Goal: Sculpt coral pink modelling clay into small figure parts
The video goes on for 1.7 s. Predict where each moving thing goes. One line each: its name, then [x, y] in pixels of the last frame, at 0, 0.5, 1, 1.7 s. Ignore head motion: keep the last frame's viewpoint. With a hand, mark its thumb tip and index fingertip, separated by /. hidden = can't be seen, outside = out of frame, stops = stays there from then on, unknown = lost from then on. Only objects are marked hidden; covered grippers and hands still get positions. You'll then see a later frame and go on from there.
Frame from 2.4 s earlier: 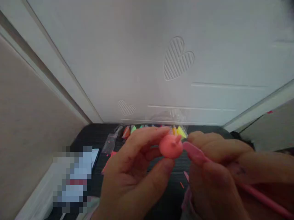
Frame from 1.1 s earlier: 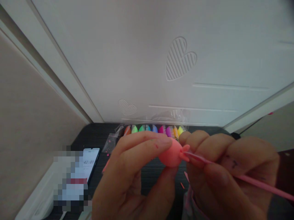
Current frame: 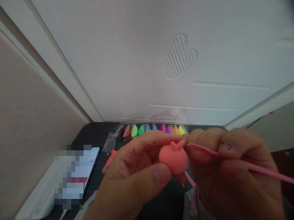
coral pink clay head with ears: [174, 158] [173, 160] [174, 161] [176, 169]
left hand: [172, 166]/[181, 142] [171, 168]/[183, 142] [174, 171]/[187, 145] [179, 184]/[195, 159]

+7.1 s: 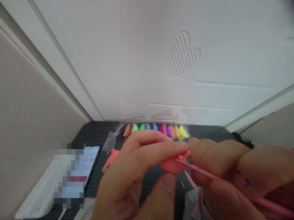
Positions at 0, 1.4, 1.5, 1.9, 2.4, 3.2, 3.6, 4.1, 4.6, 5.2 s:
left hand: [172, 170]/[188, 152] [173, 178]/[183, 149] [172, 182]/[181, 153] [168, 169]/[187, 148] unknown

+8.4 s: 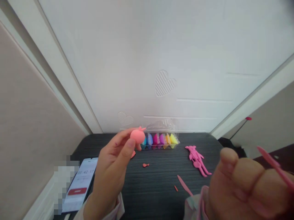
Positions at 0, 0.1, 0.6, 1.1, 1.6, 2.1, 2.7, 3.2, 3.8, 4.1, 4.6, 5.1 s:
coral pink clay head with ears: [137, 136] [137, 137] [154, 177] [153, 180] [148, 180] [148, 178] [148, 183] [147, 180] [146, 177] [146, 178] stops
thin pink spatula-tipped sculpting tool: [283, 174] outside [212, 194] [201, 182] [202, 187] stops
left hand: [131, 139]/[137, 131] [127, 142]/[135, 132] [154, 179]/[154, 172] [155, 187]/[154, 180] [147, 186]/[147, 180] [146, 185]/[145, 176] [147, 189]/[148, 177] [147, 184]/[148, 176] [147, 181]/[146, 174] [148, 181]/[147, 171] [147, 181]/[147, 171] [148, 184]/[147, 176]

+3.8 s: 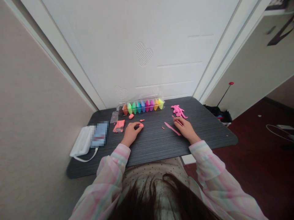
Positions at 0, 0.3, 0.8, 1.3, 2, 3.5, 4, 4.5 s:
thin pink spatula-tipped sculpting tool: [179, 122] [178, 122] [178, 122] [178, 122] [177, 122] hidden [172, 123] hidden

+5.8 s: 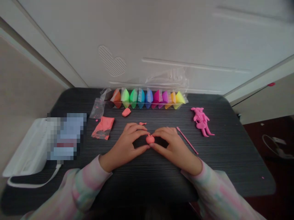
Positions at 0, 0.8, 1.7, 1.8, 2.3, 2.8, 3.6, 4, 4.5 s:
left hand: [149, 145]/[150, 136] [147, 143]/[146, 140] [145, 143]/[149, 142] [145, 143]/[149, 142] [144, 144]/[150, 142] [144, 145]/[151, 142] [144, 141]/[150, 137] [146, 141]/[150, 136] [147, 140]/[151, 136]
right hand: [150, 146]/[150, 138] [151, 147]/[149, 143] [151, 146]/[150, 142] [151, 146]/[150, 141] [151, 146]/[150, 142] [150, 146]/[148, 142] [163, 135]/[159, 129] [174, 144]/[172, 141] [173, 144]/[172, 145]

